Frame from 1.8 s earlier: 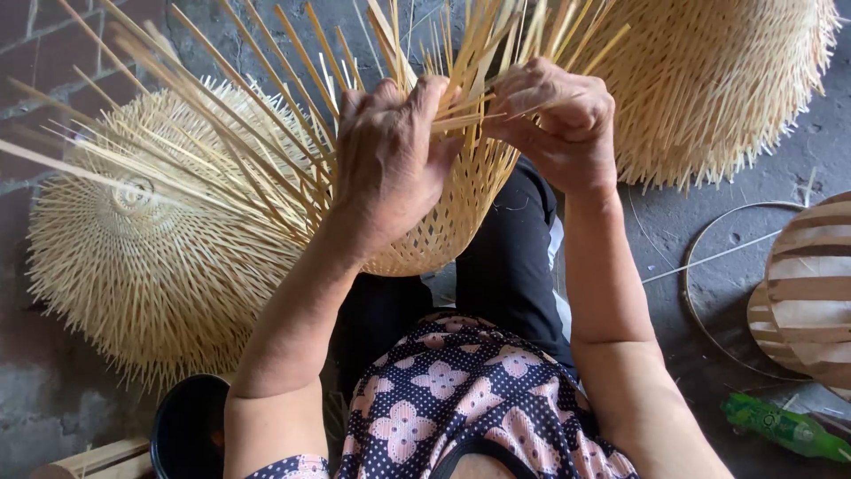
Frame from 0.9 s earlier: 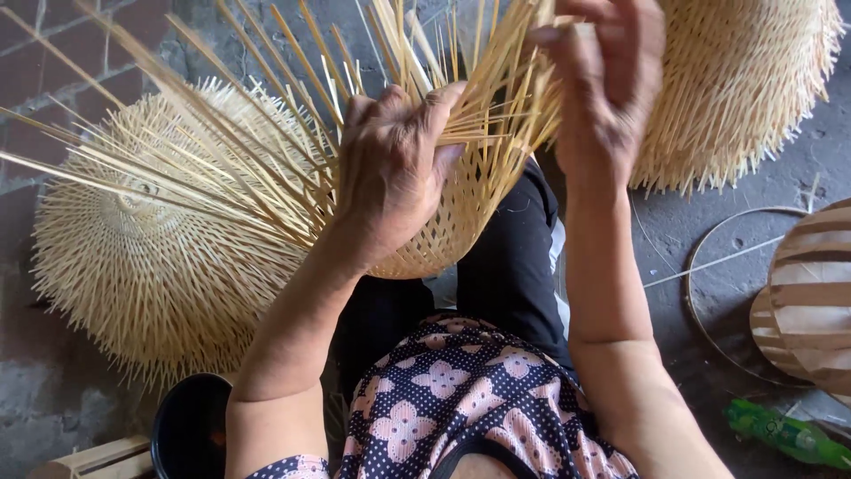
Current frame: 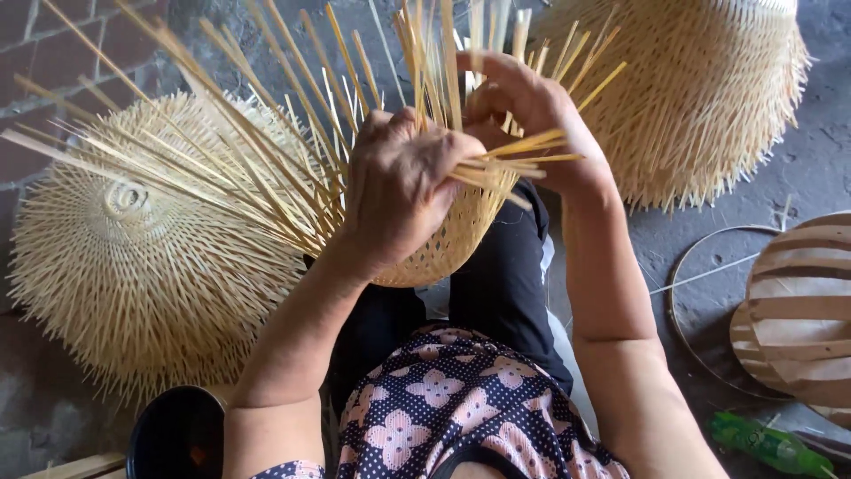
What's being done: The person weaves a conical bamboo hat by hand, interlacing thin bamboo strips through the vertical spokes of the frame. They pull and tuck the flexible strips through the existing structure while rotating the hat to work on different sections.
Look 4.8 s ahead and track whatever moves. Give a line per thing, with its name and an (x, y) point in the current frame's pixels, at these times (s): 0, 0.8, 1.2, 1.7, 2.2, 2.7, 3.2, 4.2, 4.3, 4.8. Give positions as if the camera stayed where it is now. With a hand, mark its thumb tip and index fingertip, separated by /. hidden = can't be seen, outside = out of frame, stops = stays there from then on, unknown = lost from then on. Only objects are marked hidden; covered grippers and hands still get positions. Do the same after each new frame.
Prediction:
left hand: (480, 162)/(473, 147) (454, 159)/(428, 137) (442, 166)/(448, 168) (424, 166)/(432, 169) (446, 154)/(414, 125) (416, 161)/(387, 147) (432, 168)/(414, 101) (451, 168)/(430, 158) (456, 175)/(451, 173) (436, 170)/(411, 158)
right hand: (465, 137)/(470, 96) (469, 145)/(481, 141) (440, 145)/(446, 130) (425, 151)/(435, 104) (448, 144)/(455, 120) (428, 146)/(437, 122) (443, 158)/(459, 134) (450, 137)/(449, 108) (446, 151)/(438, 90) (440, 129)/(427, 104)

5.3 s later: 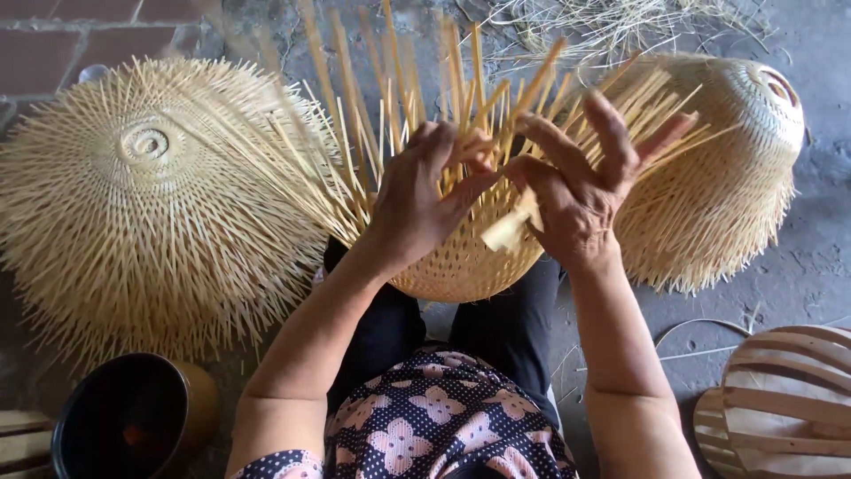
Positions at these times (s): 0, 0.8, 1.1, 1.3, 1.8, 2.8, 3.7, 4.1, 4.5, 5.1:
partly woven bamboo hat with long loose strips: (468, 220) (472, 217) (461, 215) (475, 206) (472, 186) (471, 208) (475, 206) (467, 207) (456, 204) (461, 202)
left hand: (491, 181)/(477, 148) (479, 190)/(485, 190) (483, 178)/(455, 120) (465, 200)/(438, 170) (414, 200)/(392, 203) (459, 203)/(431, 191) (464, 210)/(448, 200) (442, 203)/(421, 178) (428, 204)/(403, 167) (441, 196)/(424, 148)
right hand: (504, 157)/(517, 161) (487, 158)/(489, 112) (476, 159)/(488, 147) (478, 139)/(489, 135) (582, 79)/(583, 75) (507, 139)/(523, 143) (505, 127)/(518, 121) (501, 132)/(513, 117) (517, 132)/(525, 111) (529, 123)/(533, 109)

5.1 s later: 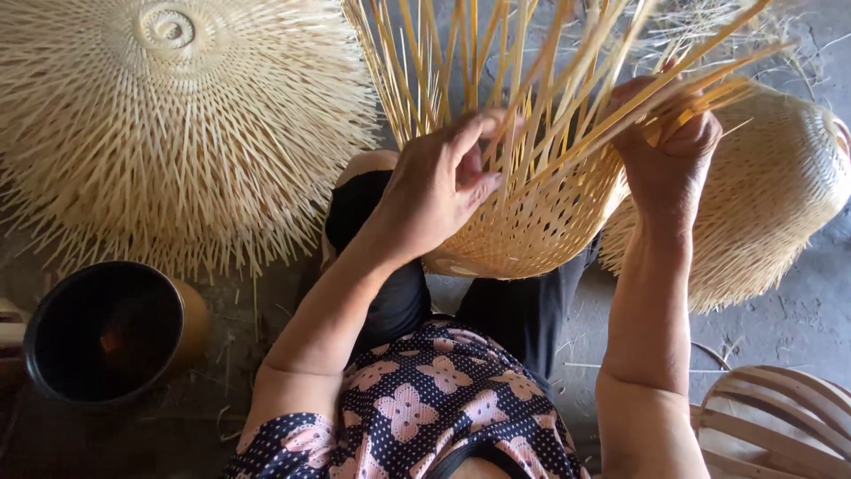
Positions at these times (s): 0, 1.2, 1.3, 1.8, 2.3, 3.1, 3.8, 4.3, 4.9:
left hand: (503, 172)/(505, 115) (519, 201)/(511, 186) (505, 196)/(501, 184) (501, 193)/(514, 202) (514, 200)/(520, 201) (525, 200)/(514, 188) (521, 196)/(510, 192) (523, 199)/(515, 197) (528, 202)/(511, 183)
right hand: (610, 115)/(623, 100) (586, 112)/(605, 117) (585, 114)/(595, 118) (576, 127)/(625, 56) (548, 158)/(581, 132) (570, 180)/(590, 158) (578, 126)/(596, 106) (541, 169)/(569, 132) (583, 129)/(599, 122)

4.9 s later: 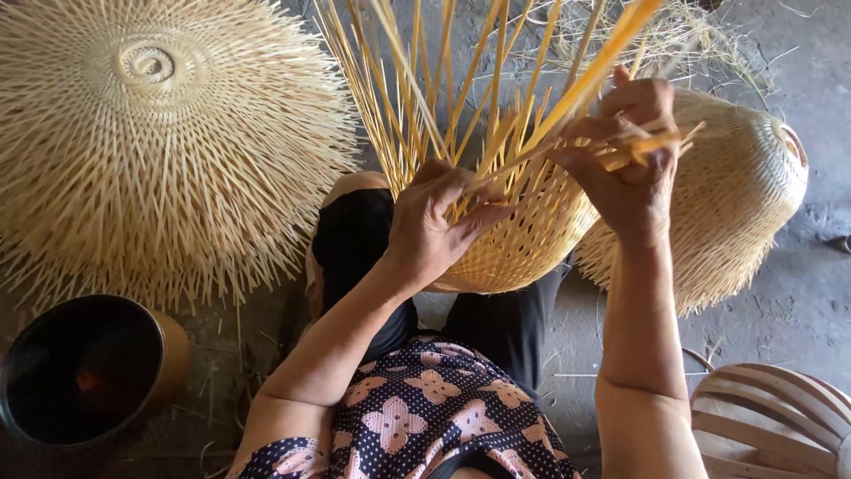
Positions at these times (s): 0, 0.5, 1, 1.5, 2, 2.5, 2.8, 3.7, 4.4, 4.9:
left hand: (506, 214)/(490, 197) (496, 208)/(490, 190) (514, 201)/(494, 174) (506, 197)/(492, 168) (511, 203)/(488, 188) (483, 213)/(484, 202) (474, 207)/(489, 209) (496, 212)/(485, 199) (435, 169)/(429, 145) (456, 196)/(440, 171)
right hand: (553, 144)/(567, 138) (546, 146)/(567, 129) (546, 152)/(571, 139) (547, 139)/(562, 126) (539, 139)/(554, 108) (522, 145)/(549, 138) (503, 175)/(519, 142) (562, 126)/(579, 124) (574, 139)/(597, 105) (574, 102)/(581, 87)

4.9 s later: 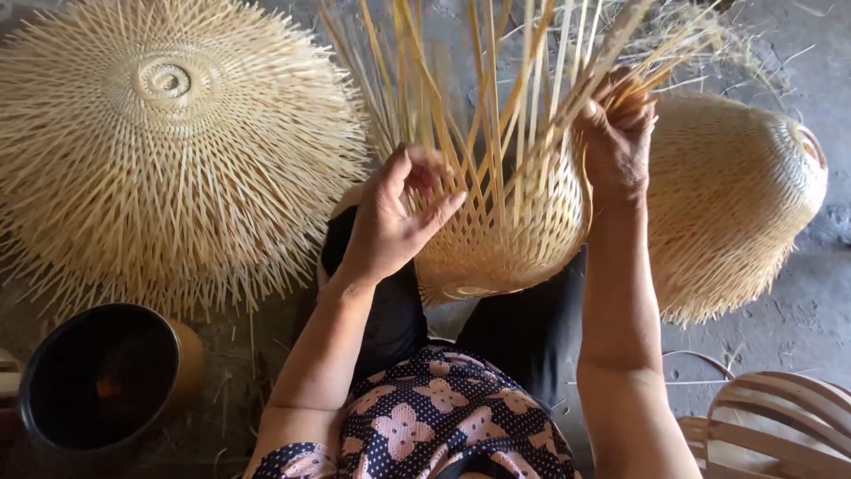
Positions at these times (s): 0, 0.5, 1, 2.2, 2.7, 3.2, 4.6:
partly woven bamboo hat with long loose strips: (495, 200) (494, 199) (498, 199) (506, 200) (509, 200) (513, 202) (514, 209)
left hand: (461, 198)/(445, 173) (456, 178)/(441, 145) (479, 188)/(447, 107) (500, 200)/(497, 161) (490, 204)/(471, 150) (489, 216)/(473, 157) (496, 219)/(481, 170)
right hand: (583, 101)/(591, 86) (584, 98)/(594, 70) (583, 99)/(593, 69) (583, 101)/(587, 82) (582, 100)/(592, 77) (582, 102)/(593, 79) (699, 109)/(774, 73)

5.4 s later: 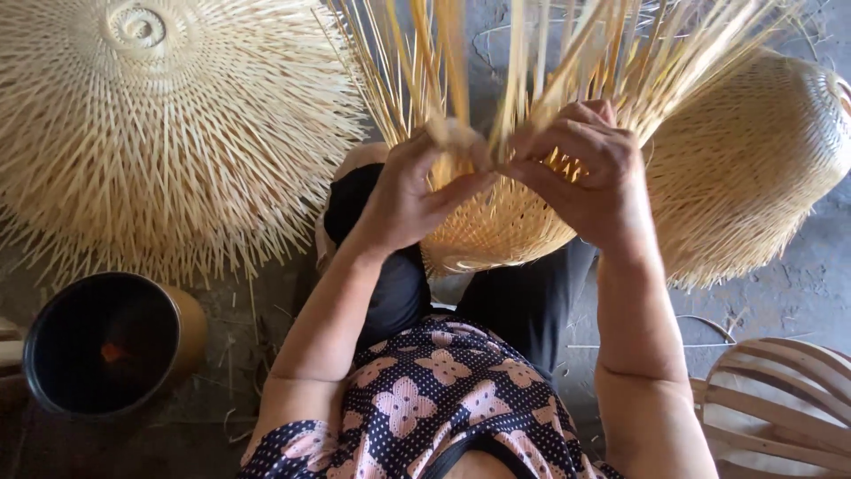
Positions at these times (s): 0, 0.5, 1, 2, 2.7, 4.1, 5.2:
partly woven bamboo hat with long loose strips: (505, 184) (510, 180) (517, 179) (517, 177) (531, 182) (521, 186) (516, 184)
left hand: (490, 180)/(482, 166) (490, 176)/(492, 125) (506, 173)/(504, 150) (495, 194)/(482, 125) (516, 191)/(514, 171) (520, 198)/(522, 189) (521, 184)/(514, 157)
right hand: (505, 167)/(523, 162) (518, 168)/(529, 154) (581, 155)/(612, 148) (505, 210)/(515, 195) (647, 72)/outside (538, 115)/(579, 89) (579, 120)/(597, 93)

